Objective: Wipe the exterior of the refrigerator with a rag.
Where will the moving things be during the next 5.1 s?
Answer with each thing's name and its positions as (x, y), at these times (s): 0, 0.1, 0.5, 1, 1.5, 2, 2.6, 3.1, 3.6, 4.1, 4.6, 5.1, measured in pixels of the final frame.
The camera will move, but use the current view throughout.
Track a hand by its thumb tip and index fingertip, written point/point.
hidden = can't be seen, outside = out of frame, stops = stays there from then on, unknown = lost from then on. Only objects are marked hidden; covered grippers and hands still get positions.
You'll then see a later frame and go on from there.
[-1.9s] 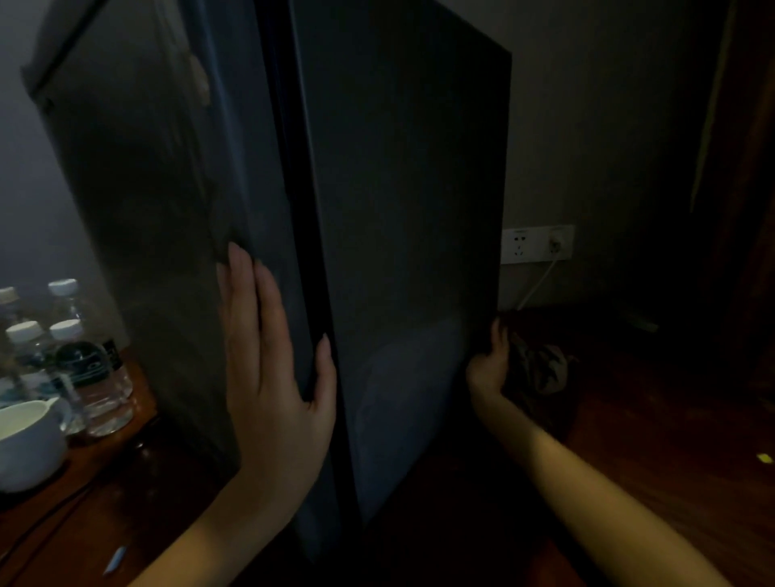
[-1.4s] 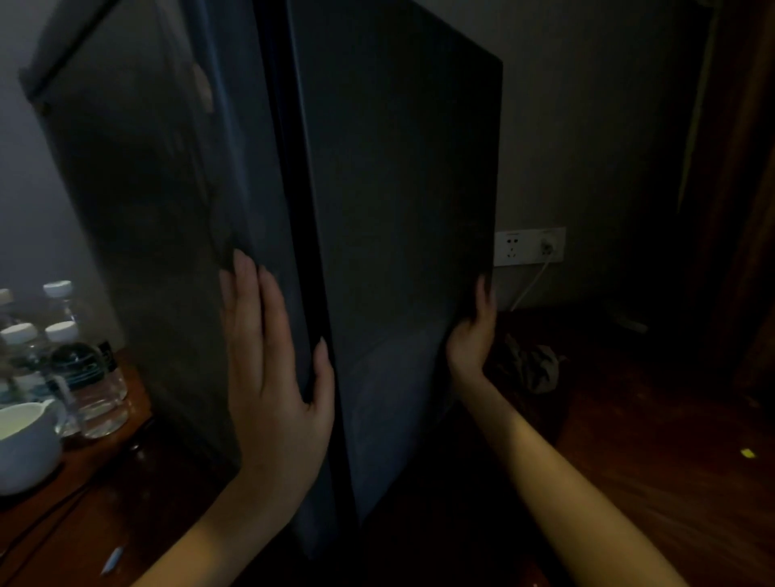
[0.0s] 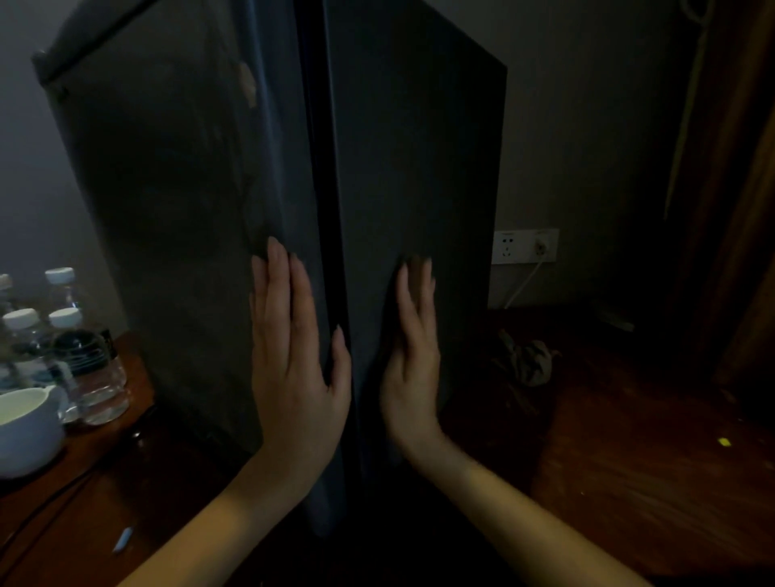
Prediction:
brown rag: (414, 278) (432, 249) (391, 319) (362, 373) (433, 290) (495, 301) (360, 416) (376, 390) (386, 416) (368, 432) (377, 393) (406, 377)
left hand: (334, 319)/(288, 257) (332, 319)/(289, 256) (332, 321)/(284, 257) (318, 319)/(283, 260) (318, 320)/(283, 261) (318, 320)/(286, 262) (321, 320)/(285, 263) (320, 319)/(285, 265) (321, 320)/(283, 268) (322, 346)/(291, 294) (325, 380)/(298, 331) (326, 379)/(296, 333)
right hand: (399, 337)/(407, 268) (419, 308)/(424, 241) (373, 372)/(375, 311) (359, 410)/(372, 352) (441, 324)/(440, 273) (480, 319)/(507, 293) (350, 461)/(372, 401) (373, 430)/(401, 374) (383, 442)/(422, 403) (361, 467)/(399, 414) (375, 432)/(405, 377) (405, 405)/(429, 359)

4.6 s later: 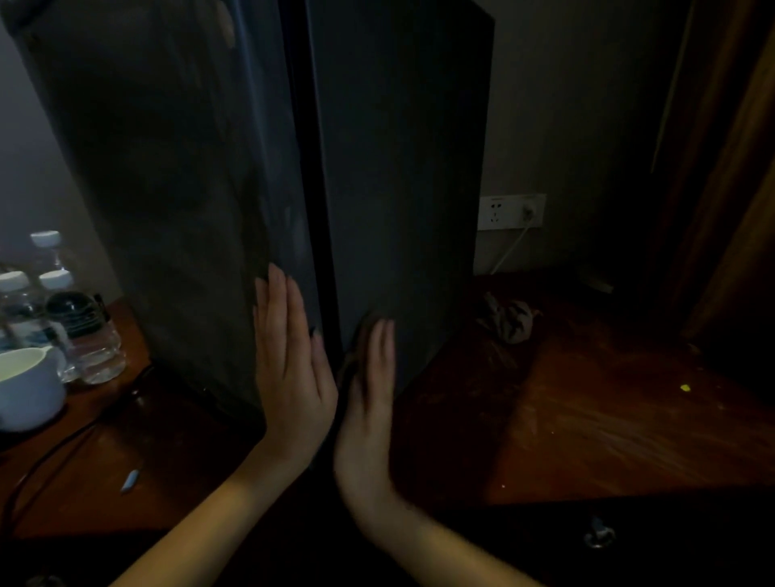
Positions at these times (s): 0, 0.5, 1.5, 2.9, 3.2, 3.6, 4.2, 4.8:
brown rag: (363, 341) (391, 329) (346, 278) (470, 278) (504, 194) (578, 10) outside outside
left hand: (313, 325)/(286, 279) (314, 325)/(284, 281) (308, 329)/(284, 279) (449, 280)/(468, 205) (516, 274)/(528, 203) (472, 249)/(496, 160) (305, 60)/outside outside
right hand: (362, 377)/(390, 327) (390, 355)/(414, 312) (357, 304)/(360, 250) (469, 305)/(475, 265) (531, 261)/(532, 220) (577, 40)/outside outside outside

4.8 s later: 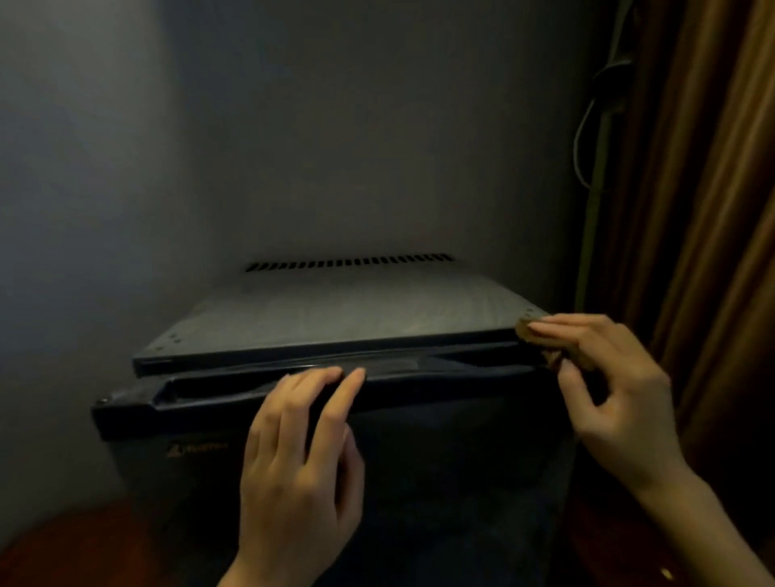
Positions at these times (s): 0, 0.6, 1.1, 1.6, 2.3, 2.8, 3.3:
brown rag: (551, 341) (543, 341) (177, 369) (114, 371) (215, 400) (252, 388) (415, 366)
left hand: (340, 423)/(350, 366) (272, 436)/(299, 371) (87, 410)/(102, 343) (91, 418)/(110, 369) (89, 424)/(108, 360) (96, 415)/(114, 362) (155, 380)/(193, 360)
right hand: (561, 354)/(531, 326) (561, 359)/(540, 317) (109, 416)/(114, 363) (45, 418)/(45, 376) (213, 419)/(201, 374) (239, 386)/(243, 388) (422, 376)/(401, 353)

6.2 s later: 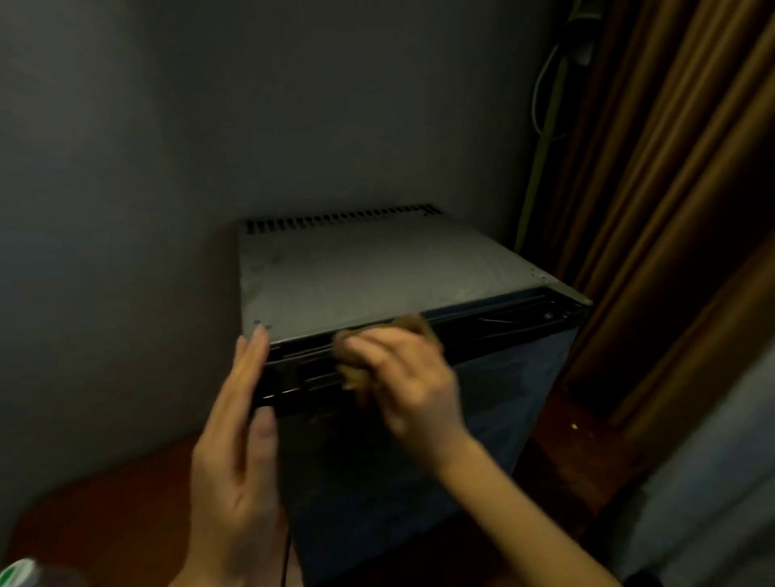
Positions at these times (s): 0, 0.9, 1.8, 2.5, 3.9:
brown rag: hidden (464, 234) (509, 279) (489, 275) (346, 217)

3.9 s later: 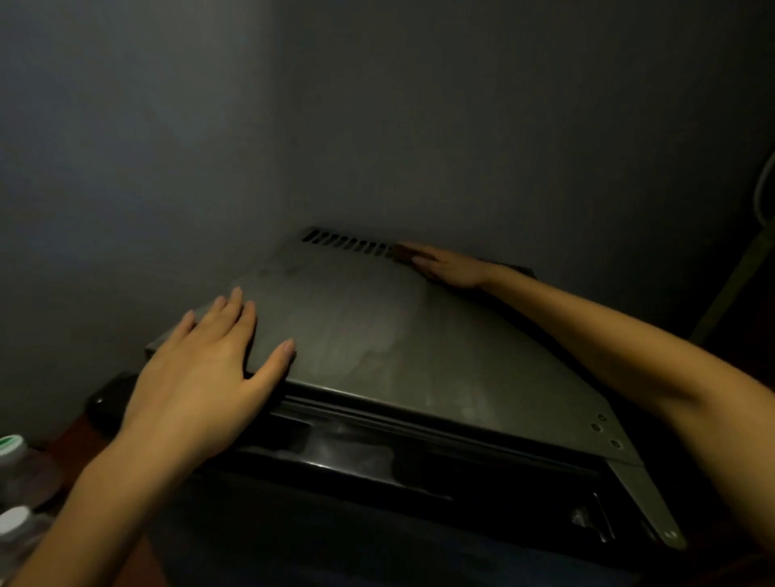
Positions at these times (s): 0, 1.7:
brown rag: (406, 254) (129, 325)
left hand: (295, 339)/(258, 281) (127, 367)/(58, 298)
right hand: (422, 262)/(409, 246) (145, 345)/(103, 292)

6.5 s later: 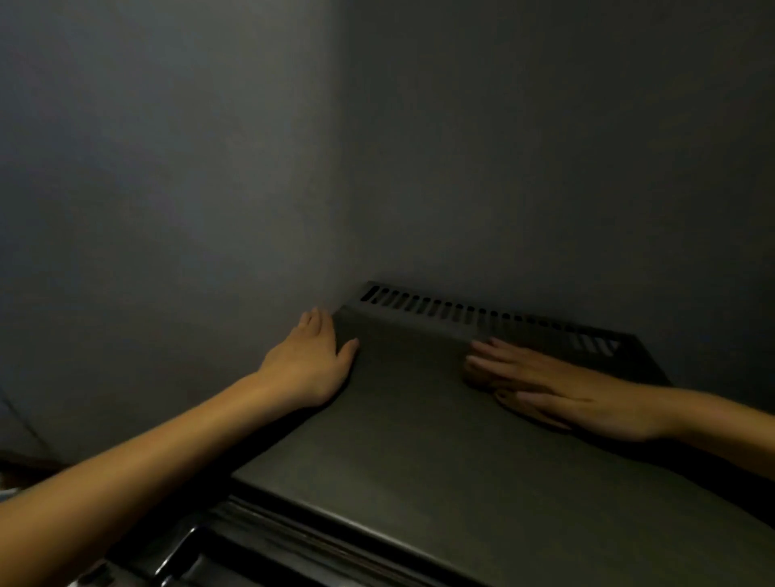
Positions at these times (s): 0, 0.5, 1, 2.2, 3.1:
brown rag: hidden (345, 305) (476, 320) (489, 331) (392, 399)
left hand: (356, 335)/(324, 303) (353, 337)/(322, 302) (351, 336)/(327, 304) (435, 301)/(441, 285) (368, 435)/(431, 412)

